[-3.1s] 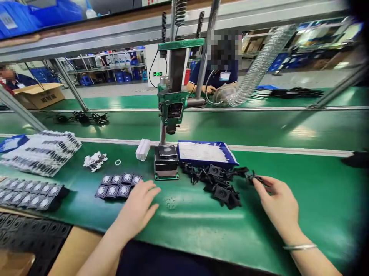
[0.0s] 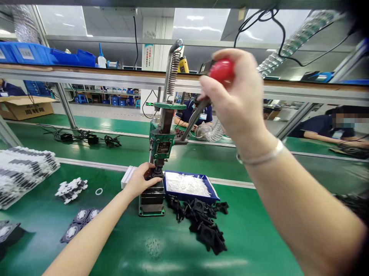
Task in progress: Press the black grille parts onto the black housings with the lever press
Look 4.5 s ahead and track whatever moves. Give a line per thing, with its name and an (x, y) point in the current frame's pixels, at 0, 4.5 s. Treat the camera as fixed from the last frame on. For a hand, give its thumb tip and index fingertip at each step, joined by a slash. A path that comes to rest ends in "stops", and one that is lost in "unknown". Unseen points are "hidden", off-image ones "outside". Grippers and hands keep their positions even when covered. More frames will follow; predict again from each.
left hand: (161, 178)/(156, 169) (119, 230)/(124, 209)

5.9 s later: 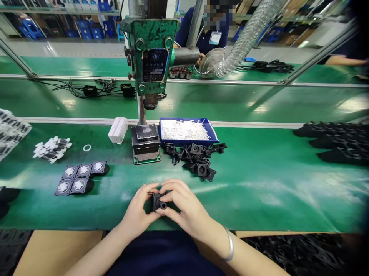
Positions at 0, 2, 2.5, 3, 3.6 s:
square black grille part with white center: (155, 202) (139, 127) (142, 127) (145, 142) (180, 157)
black plastic housing: (161, 204) (142, 120) (144, 121) (148, 135) (188, 155)
metal press lever with red knob: (196, 21) outside outside outside outside
left hand: (161, 207)/(158, 186) (149, 126)/(143, 116) (149, 126)/(143, 116) (153, 143)/(149, 131) (184, 159)/(178, 142)

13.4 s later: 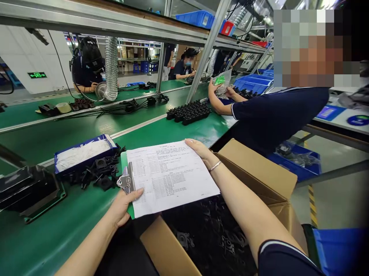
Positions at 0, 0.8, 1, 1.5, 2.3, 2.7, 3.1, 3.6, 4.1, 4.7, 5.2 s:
green clipboard with printed sheets: (166, 176) (157, 156) (157, 157) (156, 158) (155, 157) (156, 157) (155, 156) (157, 156) stops
left hand: (144, 189)/(145, 180) (147, 165)/(143, 161) (148, 163)/(142, 160) (149, 165)/(142, 160) stops
right hand: (184, 141)/(183, 146) (164, 175)/(160, 164) (166, 175)/(160, 163) (165, 176)/(160, 165) stops

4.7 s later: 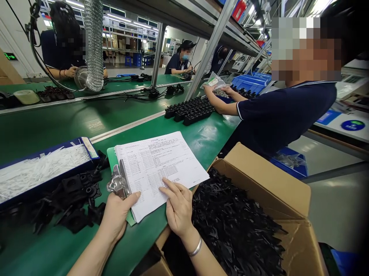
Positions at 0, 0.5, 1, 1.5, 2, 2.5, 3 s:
right hand: (171, 199)/(160, 188) (170, 199)/(160, 189) (171, 200)/(161, 190) (175, 205)/(163, 196) stops

